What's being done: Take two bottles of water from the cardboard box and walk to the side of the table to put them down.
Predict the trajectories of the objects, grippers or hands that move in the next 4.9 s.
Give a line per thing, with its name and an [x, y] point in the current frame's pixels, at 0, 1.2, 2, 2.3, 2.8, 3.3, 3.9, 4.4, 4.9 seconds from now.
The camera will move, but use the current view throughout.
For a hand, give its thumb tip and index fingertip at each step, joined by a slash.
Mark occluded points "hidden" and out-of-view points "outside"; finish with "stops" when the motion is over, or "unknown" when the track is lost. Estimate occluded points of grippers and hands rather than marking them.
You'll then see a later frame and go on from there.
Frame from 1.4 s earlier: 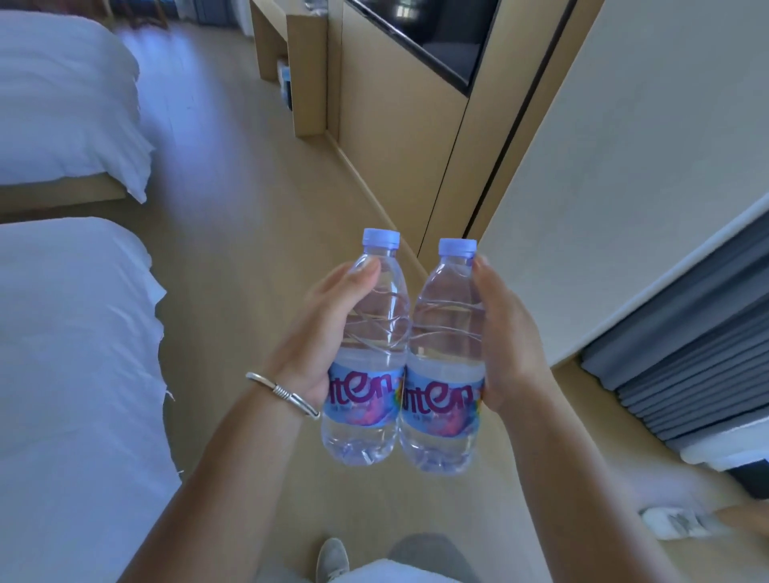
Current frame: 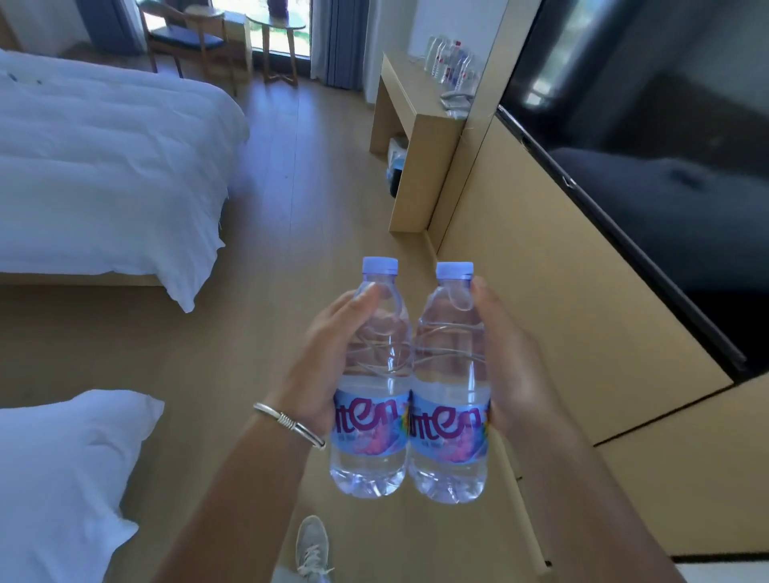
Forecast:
purple-capped Ganten water bottle: [373, 382] [308, 86] [275, 25] [297, 19] [339, 12] [369, 1] [420, 22] [444, 48] [447, 52]
purple-capped Ganten water bottle: [451, 387] [342, 105] [303, 44] [319, 40] [355, 24] [382, 16] [429, 36] [449, 55] [449, 60]
left hand: [389, 299]/[401, 307] [311, 46]/[319, 74] [280, 3]/[287, 19] [302, 0]/[306, 15] outside/[348, 13] outside/[381, 3] [428, 21]/[429, 24] [447, 50]/[450, 48] [448, 54]/[453, 53]
right hand: [469, 277]/[430, 310] [346, 51]/[332, 68] [308, 5]/[297, 16] [324, 6]/[315, 16] outside/[353, 5] outside [432, 20]/[434, 23] [450, 45]/[452, 42] [451, 51]/[454, 48]

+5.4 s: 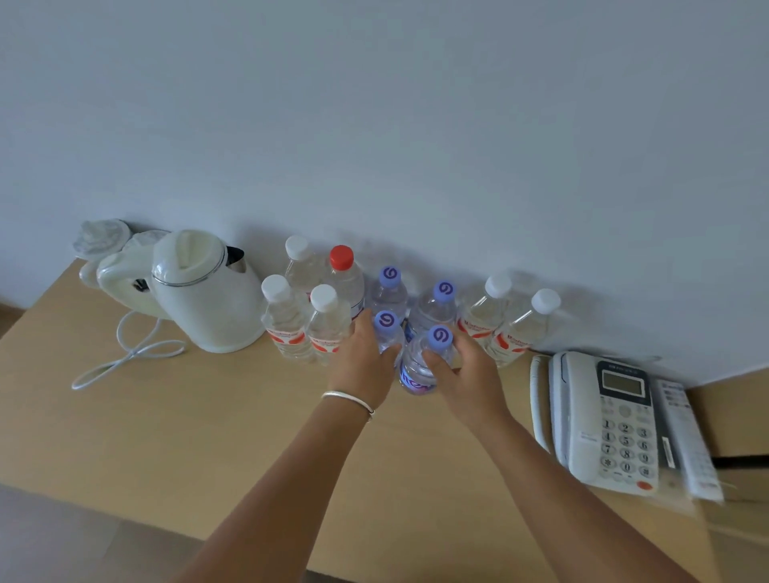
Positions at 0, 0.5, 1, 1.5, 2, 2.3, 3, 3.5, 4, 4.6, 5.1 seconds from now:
purple-capped Ganten water bottle: [384, 339] [397, 352] [397, 352] hidden hidden hidden hidden hidden hidden hidden hidden
left hand: [395, 347]/[381, 318] [423, 346]/[399, 294] [742, 522]/[747, 428] outside unknown
right hand: [425, 349]/[427, 333] [466, 367]/[479, 328] outside outside unknown

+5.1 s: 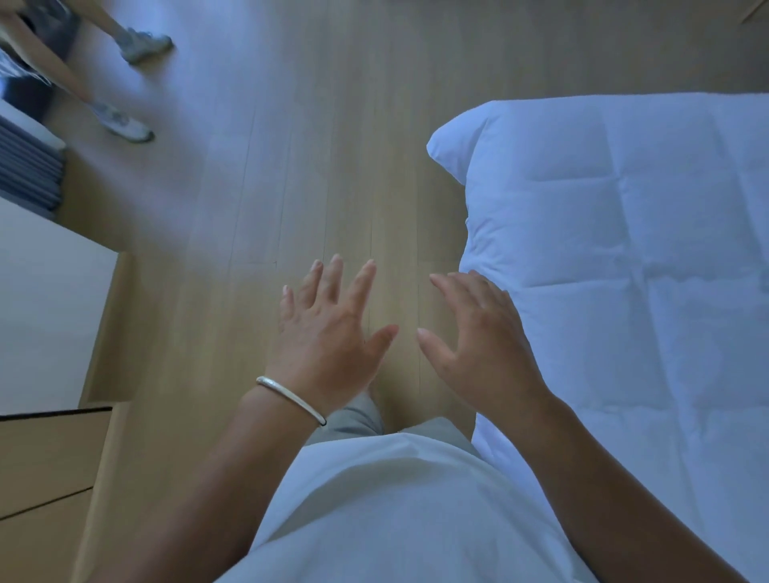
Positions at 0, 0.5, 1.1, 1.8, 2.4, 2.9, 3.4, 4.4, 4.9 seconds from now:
left hand: [395, 316]/[368, 249] [384, 44]/outside outside outside outside outside outside outside outside
right hand: [422, 330]/[435, 279] [392, 60]/[408, 42] outside outside outside outside outside outside outside

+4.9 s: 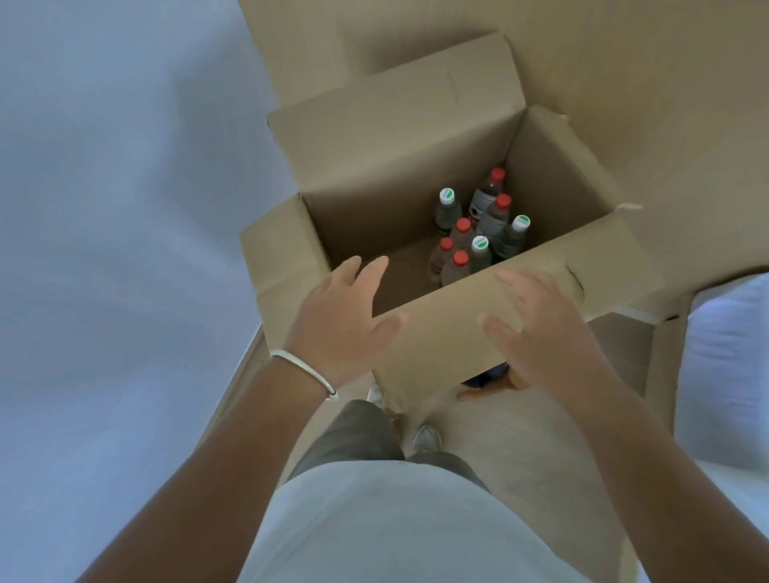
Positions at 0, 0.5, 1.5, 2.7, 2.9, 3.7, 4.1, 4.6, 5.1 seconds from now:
small red-capped water bottle with red label: [440, 261] [440, 261] [439, 253] [394, 200] [378, 224] outside outside outside outside
red-capped Nongfu Spring water bottle: [455, 270] [455, 270] [446, 266] [442, 184] [427, 204] [211, 556] outside outside outside
left hand: [400, 305]/[383, 249] [424, 228]/[419, 201] [447, 255]/[442, 253] [387, 157]/[412, 175] [359, 175]/[390, 188] outside/[159, 544] outside outside unknown
right hand: [483, 313]/[496, 270] [466, 235]/[477, 212] [456, 263]/[451, 259] [421, 124]/[427, 141] [383, 135]/[403, 160] [99, 568]/[129, 537] outside outside unknown

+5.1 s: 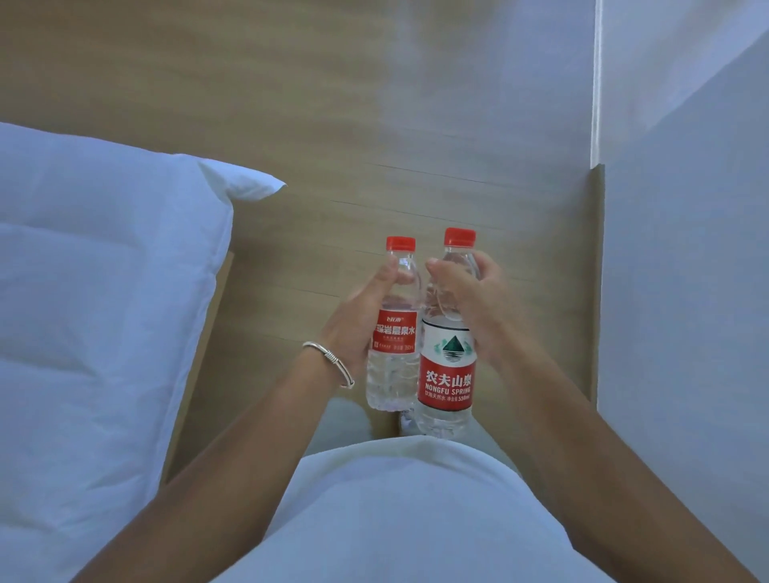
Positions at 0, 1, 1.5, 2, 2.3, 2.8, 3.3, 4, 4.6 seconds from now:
small red-capped water bottle with red label: [394, 327] outside outside outside outside outside outside outside outside
red-capped Nongfu Spring water bottle: [448, 337] outside outside outside outside outside outside outside outside
left hand: [405, 258]/[419, 284] outside outside outside outside outside outside outside outside
right hand: [425, 258]/[433, 258] outside outside outside outside outside outside outside outside

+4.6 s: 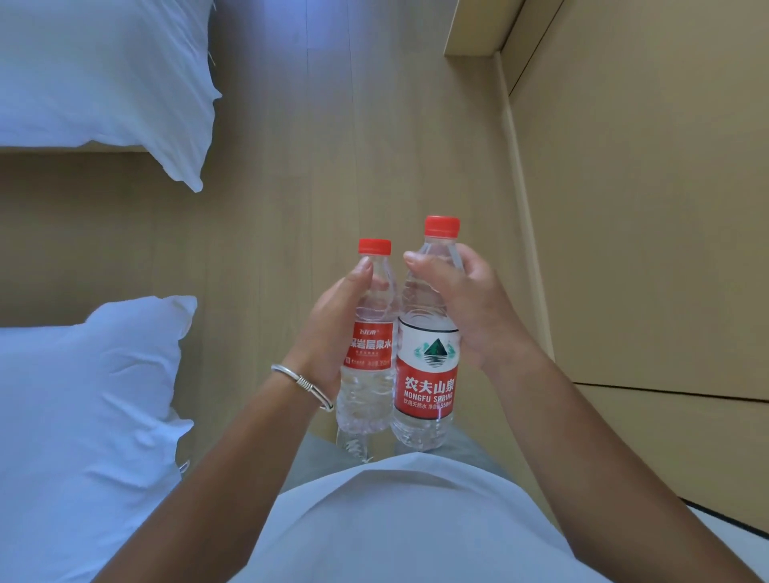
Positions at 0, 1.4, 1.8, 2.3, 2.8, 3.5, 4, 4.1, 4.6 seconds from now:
small red-capped water bottle with red label: [368, 339] outside outside outside outside outside outside outside outside
red-capped Nongfu Spring water bottle: [429, 337] outside outside outside outside outside outside outside outside
left hand: [374, 263]/[390, 289] outside outside outside outside outside outside outside outside
right hand: [406, 253]/[414, 257] outside outside outside outside outside outside outside outside

